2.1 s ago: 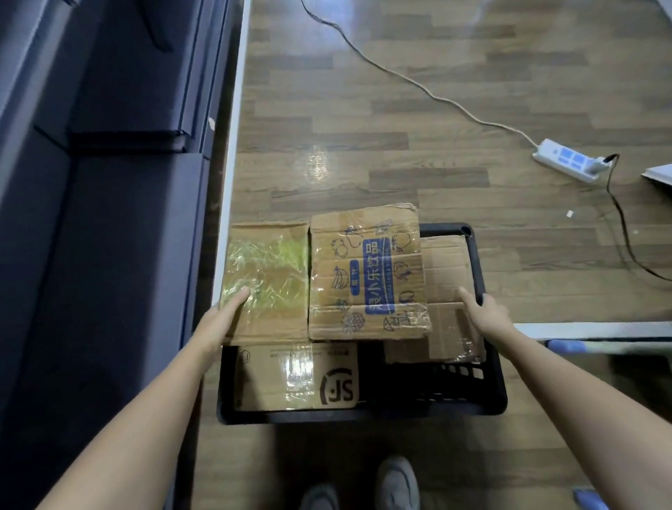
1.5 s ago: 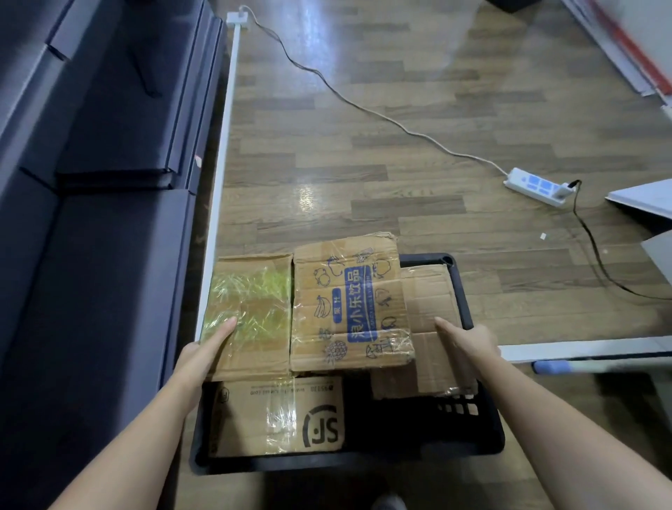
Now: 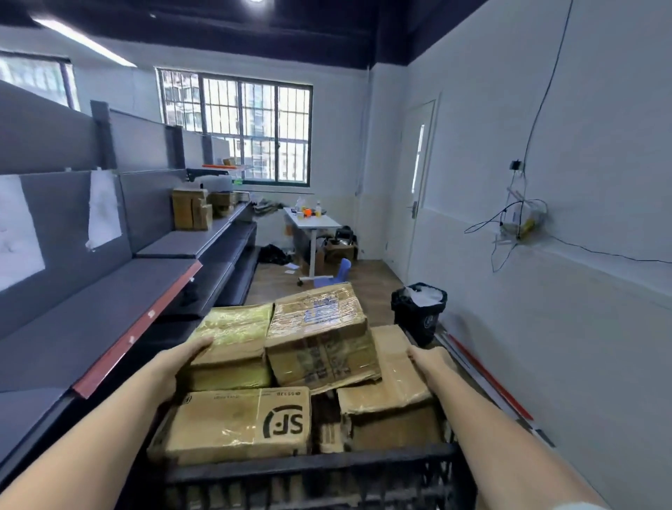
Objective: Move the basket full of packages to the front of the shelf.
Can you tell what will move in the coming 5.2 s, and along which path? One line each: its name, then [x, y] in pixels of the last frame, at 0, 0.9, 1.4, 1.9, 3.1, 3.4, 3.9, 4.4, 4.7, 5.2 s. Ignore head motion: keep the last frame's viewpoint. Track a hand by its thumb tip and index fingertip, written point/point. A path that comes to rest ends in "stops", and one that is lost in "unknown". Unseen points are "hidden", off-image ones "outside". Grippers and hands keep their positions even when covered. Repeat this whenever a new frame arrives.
black plastic basket: [310, 442] [317, 305] [312, 270] [307, 253] [278, 235] [273, 237] [269, 244] [264, 252] [267, 260] [267, 281]
cardboard box with blue print: [320, 336] [320, 256] [313, 233] [308, 219] [274, 205] [269, 207] [261, 213] [256, 218] [256, 224] [258, 246]
plain worn cardboard box: [391, 387] [355, 281] [340, 251] [330, 235] [291, 216] [285, 217] [273, 219] [266, 225] [265, 231] [266, 251]
SF Express cardboard box: [233, 425] [286, 279] [288, 248] [289, 230] [267, 214] [265, 216] [268, 223] [269, 230] [271, 236] [274, 257]
box with yellow-green tape: [229, 345] [279, 251] [282, 229] [284, 214] [259, 203] [256, 207] [253, 216] [253, 223] [254, 230] [257, 253]
left hand: [217, 337]/[206, 355] [273, 251]/[269, 259] [278, 228]/[269, 237] [280, 215]/[272, 222] [257, 203]/[252, 211] [253, 207]/[250, 212] [255, 212]/[249, 221] [256, 220]/[255, 226] [257, 225]/[256, 233] [257, 245]/[257, 258]
right hand: [404, 348]/[417, 366] [360, 263]/[371, 271] [342, 239]/[350, 245] [332, 223]/[338, 228] [290, 207]/[295, 210] [284, 208]/[289, 211] [272, 214]/[275, 216] [265, 218]/[266, 220] [264, 224]/[265, 226] [266, 244]/[265, 246]

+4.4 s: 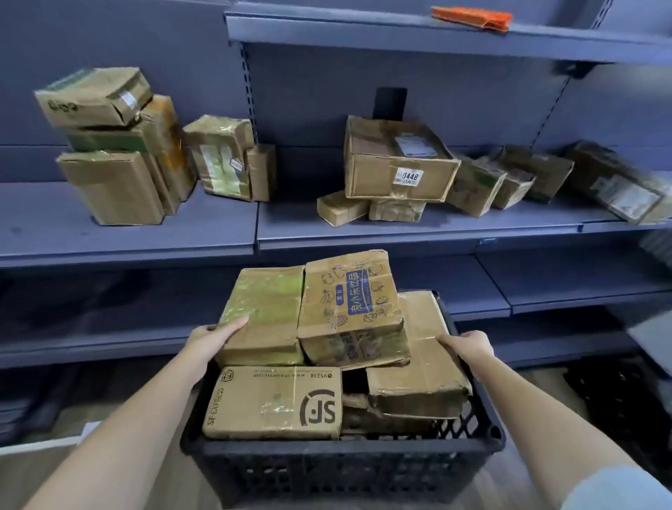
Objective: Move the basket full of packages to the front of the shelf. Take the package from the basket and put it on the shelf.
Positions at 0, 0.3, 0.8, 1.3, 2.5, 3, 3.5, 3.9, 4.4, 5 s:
black plastic basket: [341, 405] [324, 427] [316, 447] [317, 457] [317, 449] stops
cardboard box with blue print: [352, 308] [325, 326] [317, 375] [317, 405] [318, 420] [318, 420] [320, 421] [325, 415] [325, 355] [326, 327]
plain worn cardboard box: [420, 358] [397, 370] [377, 404] [366, 424] [356, 422] stops
SF Express cardboard box: [274, 402] [250, 426] [261, 466] [275, 480] [283, 482] stops
box with yellow-green tape: [262, 314] [238, 337] [249, 388] [263, 417] [269, 425] stops
left hand: [252, 319]/[238, 332] [225, 340]/[211, 357] [228, 379]/[206, 402] [250, 413]/[231, 427] [264, 437]/[248, 428] [295, 456]/[283, 433] [316, 440]/[296, 417] [313, 414]/[305, 400] [303, 345]/[300, 335] [309, 314]/[295, 306]
right hand: [433, 336]/[447, 349] [409, 350]/[423, 355] [383, 394]/[397, 390] [370, 418]/[379, 417] [364, 422]/[373, 414] [351, 439]/[354, 426] [334, 426]/[338, 418] [345, 418]/[340, 413] [340, 363]/[340, 346] [340, 319]/[342, 312]

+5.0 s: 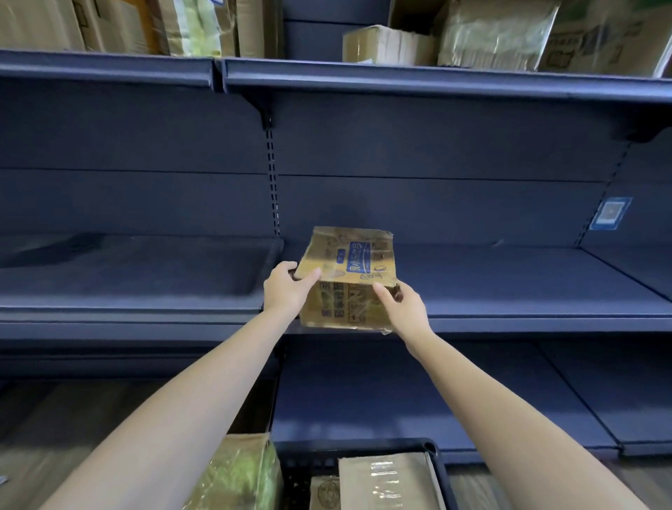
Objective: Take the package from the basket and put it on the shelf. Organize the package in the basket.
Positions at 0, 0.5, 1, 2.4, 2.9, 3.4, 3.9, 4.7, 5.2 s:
cardboard box with blue print: [349, 279] [353, 310] stops
plain worn cardboard box: [388, 484] [388, 484] outside [361, 245] [362, 227] [359, 214] stops
kemenci cardboard box: [324, 493] [324, 493] [324, 493] [324, 493] [324, 493] outside outside outside [426, 500]
left hand: [319, 268]/[296, 261] [353, 442]/[325, 413] outside [332, 243]/[310, 226] [324, 244]/[301, 226] [350, 499]/[330, 477] outside outside [356, 483]/[325, 408]
right hand: [376, 280]/[379, 277] [421, 452]/[436, 431] outside [404, 269]/[416, 227] [412, 268]/[432, 238] outside/[408, 484] outside outside [503, 492]/[494, 445]

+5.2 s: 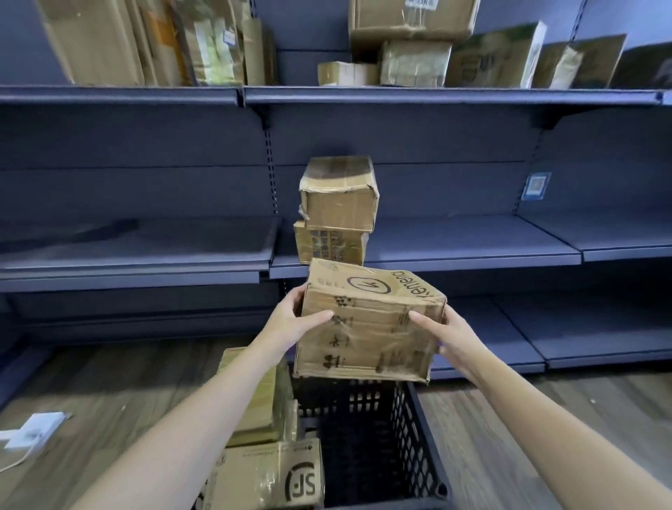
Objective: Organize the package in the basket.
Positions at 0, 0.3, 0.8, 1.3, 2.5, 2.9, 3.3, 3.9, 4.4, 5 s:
kemenci cardboard box: [370, 321] [369, 307] [371, 320] [372, 341] [370, 365] [365, 377] [362, 377] [350, 394] [349, 398] [347, 393]
left hand: [332, 307]/[316, 285] [314, 275]/[304, 291] [320, 287]/[318, 271] [314, 301]/[306, 303] [328, 355]/[333, 340] [323, 385]/[332, 369] [319, 380]/[329, 371] [326, 428]/[314, 387] [325, 440]/[314, 398] [321, 390]/[324, 383]
right hand: [408, 313]/[410, 300] [416, 297]/[425, 291] [412, 311]/[435, 283] [417, 320]/[408, 303] [410, 363]/[399, 348] [407, 381]/[400, 372] [401, 375]/[398, 370] [388, 418]/[388, 380] [381, 432]/[386, 392] [356, 379]/[358, 359]

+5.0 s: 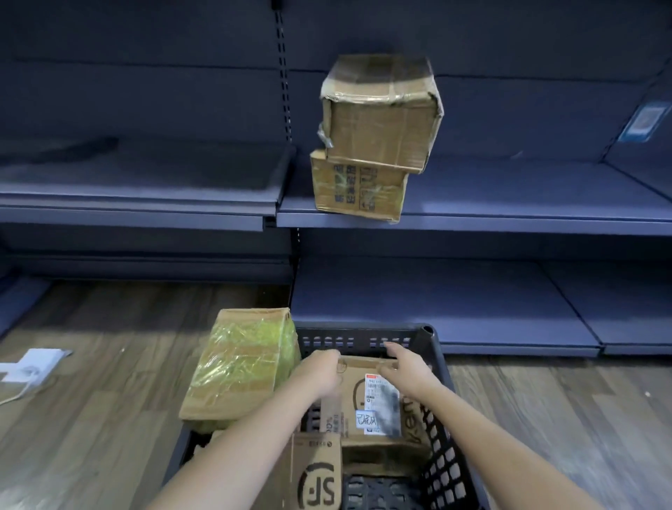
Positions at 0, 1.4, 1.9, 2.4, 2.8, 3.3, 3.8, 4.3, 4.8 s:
kemenci cardboard box: [376, 412] [380, 452] stops
SF Express cardboard box: [289, 471] [334, 453] [387, 357] [364, 340] [373, 349] [409, 312] [423, 295] [389, 334] [379, 360]
left hand: [336, 373]/[339, 362] [294, 468]/[280, 424] [308, 348]/[291, 331] [304, 334]/[300, 325] [304, 332]/[301, 294] [353, 327]/[304, 304] [351, 321]/[343, 305] [345, 347]/[319, 314] [348, 368]/[326, 338]
right hand: [381, 364]/[385, 337] [389, 491]/[362, 383] [466, 411]/[458, 319] [409, 442]/[422, 358] [431, 364]/[428, 313] [422, 345]/[456, 315] [447, 340]/[506, 308] [418, 365]/[460, 338] [402, 395]/[428, 370]

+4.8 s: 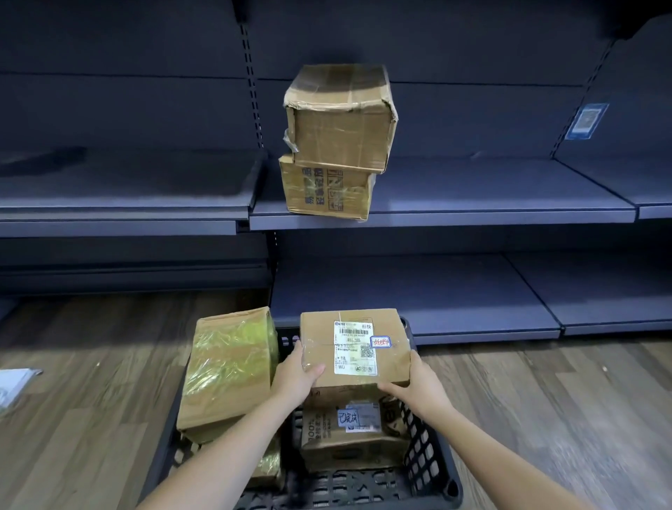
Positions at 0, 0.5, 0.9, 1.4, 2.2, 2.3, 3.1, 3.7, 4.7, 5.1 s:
SF Express cardboard box: [354, 353] [356, 364] [354, 367] [356, 385] stops
box with yellow-green tape: [228, 371] [228, 371] [228, 371] [233, 372] [310, 312] [322, 316] [356, 305] [362, 305] [341, 300] [346, 318]
left hand: [323, 363]/[302, 336] [322, 381]/[304, 345] [326, 378]/[312, 339] [202, 364]/[179, 358] [270, 305]/[246, 282] [284, 307]/[284, 325] [378, 351]/[373, 296] [334, 316]/[266, 261] [321, 330]/[297, 294] [316, 340]/[306, 310]
right hand: [376, 384]/[400, 359] [374, 387]/[395, 354] [377, 391]/[396, 354] [269, 366]/[283, 347] [366, 326]/[366, 295] [388, 339]/[380, 307] [351, 280]/[393, 282] [410, 290]/[385, 292] [373, 302]/[362, 302] [374, 326]/[371, 316]

